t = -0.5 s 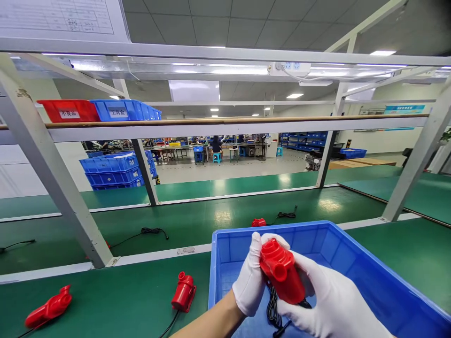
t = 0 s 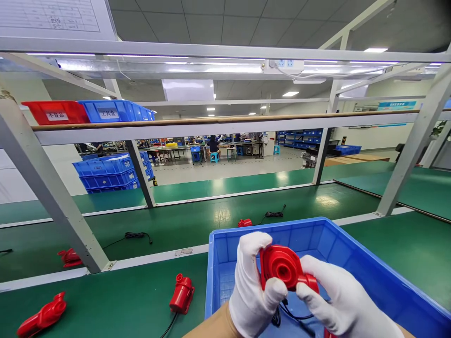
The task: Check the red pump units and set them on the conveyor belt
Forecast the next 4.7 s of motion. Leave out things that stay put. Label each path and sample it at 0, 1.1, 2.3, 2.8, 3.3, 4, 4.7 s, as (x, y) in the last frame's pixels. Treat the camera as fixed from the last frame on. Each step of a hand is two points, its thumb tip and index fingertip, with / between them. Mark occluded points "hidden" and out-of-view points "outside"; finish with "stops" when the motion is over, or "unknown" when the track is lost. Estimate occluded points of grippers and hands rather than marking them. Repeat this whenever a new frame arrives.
red pump with black cord: (283, 269) (293, 239) (358, 131) (307, 207) (297, 214) stops
red pump with black cord: (329, 333) (329, 333) (329, 333) (329, 333) (329, 333) (294, 269) (266, 271)
left hand: (278, 286)/(268, 243) (259, 235)/(292, 266) (294, 273)/(299, 278) unknown
right hand: (295, 285)/(294, 290) (315, 230)/(311, 265) (373, 129)/(364, 140) (305, 204)/(306, 201) (304, 215)/(307, 212) (302, 258)/(306, 261) (287, 273)/(287, 280)

